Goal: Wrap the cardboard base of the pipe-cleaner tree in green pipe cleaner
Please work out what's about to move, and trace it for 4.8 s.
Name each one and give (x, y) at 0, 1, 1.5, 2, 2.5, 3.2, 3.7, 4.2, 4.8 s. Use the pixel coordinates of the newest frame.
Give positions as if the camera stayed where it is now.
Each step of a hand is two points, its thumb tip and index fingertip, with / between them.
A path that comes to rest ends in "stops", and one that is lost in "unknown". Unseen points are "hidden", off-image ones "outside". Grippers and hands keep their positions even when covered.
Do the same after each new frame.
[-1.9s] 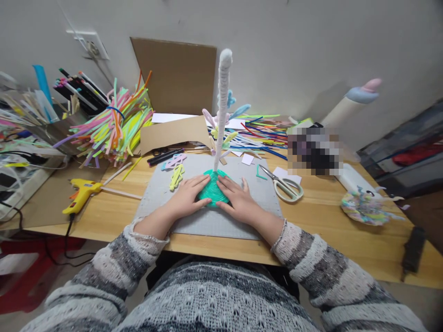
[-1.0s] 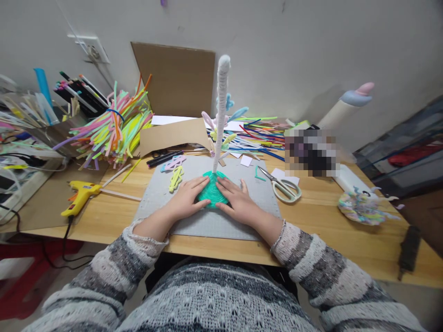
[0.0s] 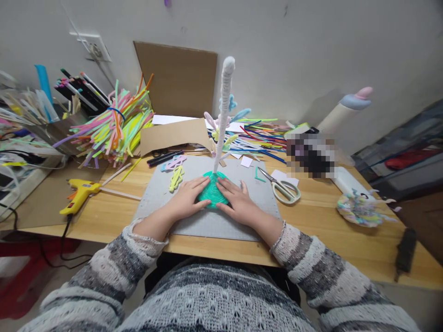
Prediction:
left hand: (211, 202)/(212, 180) (211, 210)/(206, 177) (211, 202)/(206, 177) (225, 209)/(223, 191) (213, 198)/(215, 190) (212, 194)/(215, 189) (210, 191)/(210, 191) (200, 184)/(199, 189) (136, 147)/(141, 136)

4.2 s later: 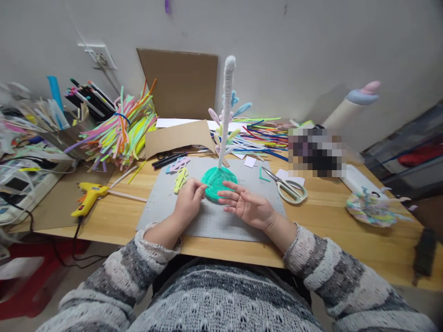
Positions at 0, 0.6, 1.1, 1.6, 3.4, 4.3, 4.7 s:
large multicolored pipe cleaner bundle with blue tie: (120, 127) (120, 127) (120, 127) (120, 128) hidden (126, 138) (126, 138)
left hand: (204, 185)/(203, 190) (141, 150)/(145, 139) (147, 133)/(141, 136) (168, 137)/(164, 132) unknown
right hand: (239, 193)/(223, 184) (245, 182)/(236, 179) (245, 181)/(234, 180) (243, 185)/(233, 184) (240, 188)/(231, 187) stops

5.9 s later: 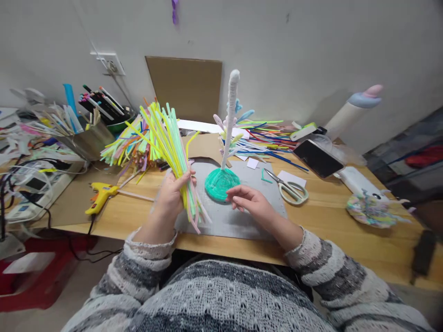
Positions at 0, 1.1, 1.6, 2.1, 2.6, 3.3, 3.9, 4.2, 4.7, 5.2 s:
bunch of yellow, mint and pink pipe cleaners: (176, 161) (195, 182) (198, 182) (204, 179) (193, 173) (201, 176) (195, 174) (192, 175) (191, 176) (187, 175)
left hand: (193, 173)/(191, 169) (222, 212)/(214, 185) (221, 204)/(214, 179) (216, 196)/(216, 176) (216, 199)/(216, 176) (222, 200)/(222, 184) (216, 177)/(217, 182) (206, 175)/(210, 180) (198, 172)/(202, 176) (185, 165)/(191, 169)
right hand: (232, 199)/(227, 195) (214, 220)/(219, 216) (220, 208)/(222, 207) (229, 208)/(233, 210) (229, 207)/(224, 200) (230, 203)/(231, 205) (232, 199)/(231, 200) (234, 204)/(231, 211) (240, 214)/(233, 216) (248, 223)/(238, 221)

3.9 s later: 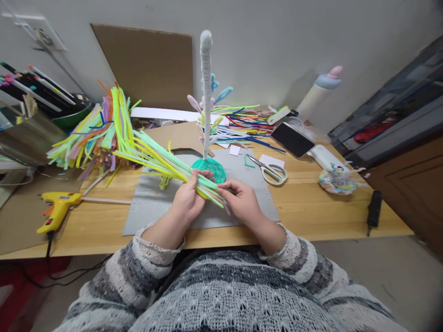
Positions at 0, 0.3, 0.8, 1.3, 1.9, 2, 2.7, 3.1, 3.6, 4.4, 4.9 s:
bunch of yellow, mint and pink pipe cleaners: (174, 168) (171, 169) (170, 170) (165, 170) (159, 170) (160, 167) (173, 169) (183, 158) (173, 166) (147, 154) (135, 150)
left hand: (199, 169)/(200, 174) (187, 168)/(192, 172) (178, 165)/(183, 169) (162, 159)/(169, 163) (163, 159)/(169, 162) (177, 162)/(178, 161) (225, 196)/(222, 186) (218, 184)/(217, 183) (199, 168)/(199, 183) (159, 145)/(169, 158) (138, 141)/(151, 148)
right hand: (218, 190)/(217, 190) (221, 194)/(218, 202) (228, 203)/(220, 206) (236, 211)/(226, 211) (235, 213)/(227, 205) (231, 209)/(222, 199) (224, 201)/(215, 189) (228, 203)/(222, 196) (221, 214)/(216, 215) (227, 223)/(221, 222) (239, 229)/(233, 230)

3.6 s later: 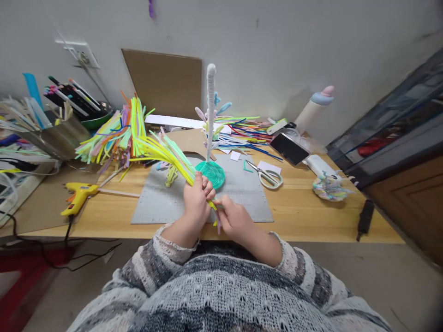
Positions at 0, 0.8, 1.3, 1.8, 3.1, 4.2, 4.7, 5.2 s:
bunch of yellow, mint and pink pipe cleaners: (180, 164) (160, 151) (151, 149) (144, 148) (111, 106) (132, 139) (142, 135) (155, 154)
small bunch of mint green pipe cleaners: hidden (208, 197) (210, 198) (213, 193) (252, 184) (246, 182) stops
left hand: (202, 167)/(200, 180) (170, 145)/(177, 157) (154, 142)/(163, 148) (146, 139)/(155, 144) (121, 119)/(113, 111) (137, 135)/(133, 127) (187, 164)/(185, 148) (182, 156)/(185, 158)
right hand: (218, 209)/(214, 209) (222, 215)/(217, 214) (232, 220)/(228, 221) (252, 224)/(247, 226) (270, 207)/(273, 207) (219, 188)/(210, 172) (191, 186)/(191, 185) (200, 183)/(191, 170)

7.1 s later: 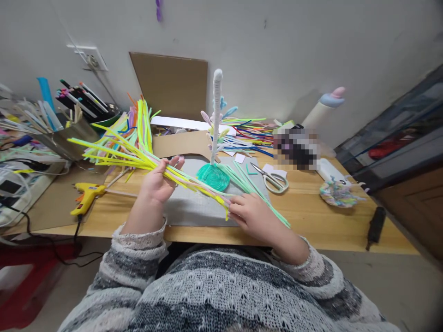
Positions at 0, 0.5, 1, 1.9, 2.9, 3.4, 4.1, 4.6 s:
bunch of yellow, mint and pink pipe cleaners: (156, 164) (148, 169) (168, 183) (144, 179) (176, 183) (179, 182) (168, 183) (176, 207)
left hand: (165, 160)/(166, 162) (154, 160)/(153, 163) (176, 170)/(169, 171) (139, 160)/(135, 167) (199, 183)/(195, 195) (206, 189)/(204, 201) (172, 173)/(171, 189) (205, 213)/(204, 226)
right hand: (230, 213)/(230, 216) (245, 227)/(248, 232) (255, 211)/(254, 213) (227, 224)/(220, 225) (253, 197)/(256, 171) (246, 201)/(246, 174) (282, 219)/(272, 201) (258, 215)/(272, 184)

